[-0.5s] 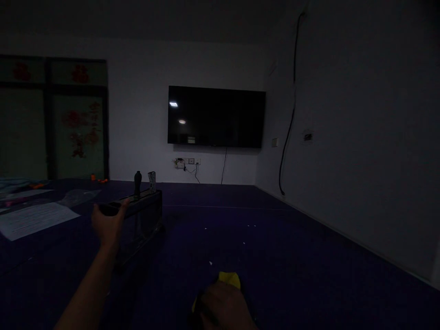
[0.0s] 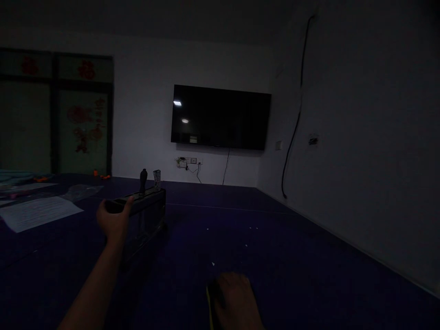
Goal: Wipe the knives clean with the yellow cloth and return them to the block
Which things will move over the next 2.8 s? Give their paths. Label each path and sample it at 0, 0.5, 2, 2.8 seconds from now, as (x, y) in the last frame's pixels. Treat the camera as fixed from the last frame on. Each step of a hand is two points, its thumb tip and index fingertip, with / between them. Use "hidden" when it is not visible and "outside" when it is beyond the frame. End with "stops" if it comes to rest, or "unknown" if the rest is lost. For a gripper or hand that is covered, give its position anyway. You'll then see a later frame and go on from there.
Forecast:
black knife block: (140, 223) hidden (282, 229) (290, 234)
yellow and gray cloth: (212, 304) (211, 302) (226, 292) (226, 292)
black-handled knife: (143, 188) hidden (283, 192) (286, 196)
cleaver with patterned silver handle: (157, 184) hidden (295, 201) (297, 205)
right hand: (221, 299)/(215, 293) (224, 281)/(217, 275) (297, 212)/(324, 210) (266, 218)/(271, 207)

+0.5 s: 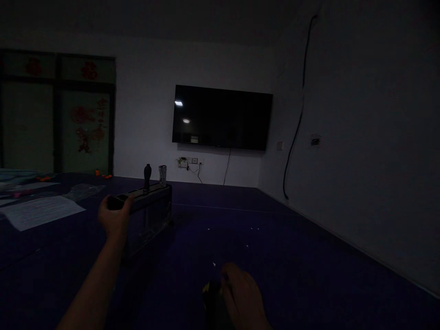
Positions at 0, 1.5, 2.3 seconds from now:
black knife block: hidden (284, 230) (292, 235)
yellow and gray cloth: (213, 303) (229, 293) (229, 293)
right hand: (226, 282)/(219, 276) (299, 213)/(326, 211) (268, 219)/(273, 208)

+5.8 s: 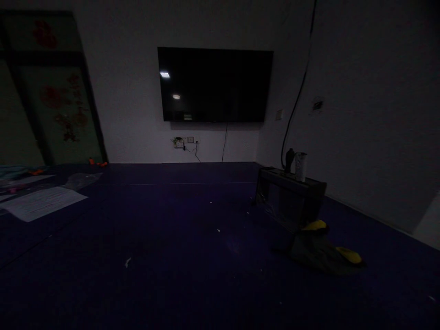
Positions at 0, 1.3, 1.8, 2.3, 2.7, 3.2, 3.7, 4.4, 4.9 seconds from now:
black knife block: (287, 198) (287, 198) (287, 198) (287, 198) (288, 198) (288, 198) (286, 198) (229, 194) (200, 204)
black-handled knife: (289, 165) (289, 165) (289, 165) (289, 165) (289, 165) (289, 165) (287, 165) (232, 154) (207, 156)
cleaver with patterned silver handle: (300, 172) (300, 172) (300, 172) (300, 172) (300, 172) (300, 170) (298, 171) (256, 159) (230, 164)

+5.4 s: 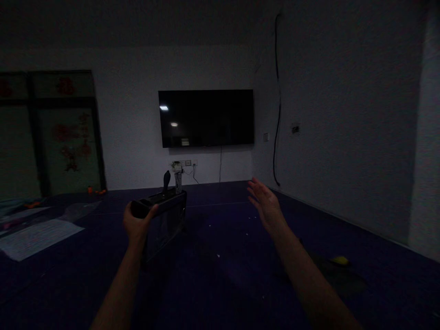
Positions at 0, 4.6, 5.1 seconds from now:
black knife block: (161, 223) (150, 228) (150, 228)
black-handled knife: (166, 186) hidden (152, 195)
cleaver with patterned silver handle: (179, 185) (180, 162) (213, 277)
left hand: (156, 206)/(136, 201) (188, 147)/(186, 143) outside/(243, 329)

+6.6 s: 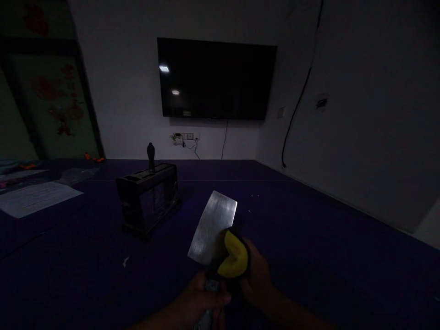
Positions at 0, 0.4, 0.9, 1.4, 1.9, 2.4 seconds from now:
yellow and gray cloth: (227, 268) (218, 268) (224, 276) (227, 282) stops
left hand: (228, 297)/(224, 292) (226, 298)/(217, 291) (221, 303)/(222, 286) (223, 306)/(223, 302) (223, 304)/(228, 289) (222, 305)/(227, 289)

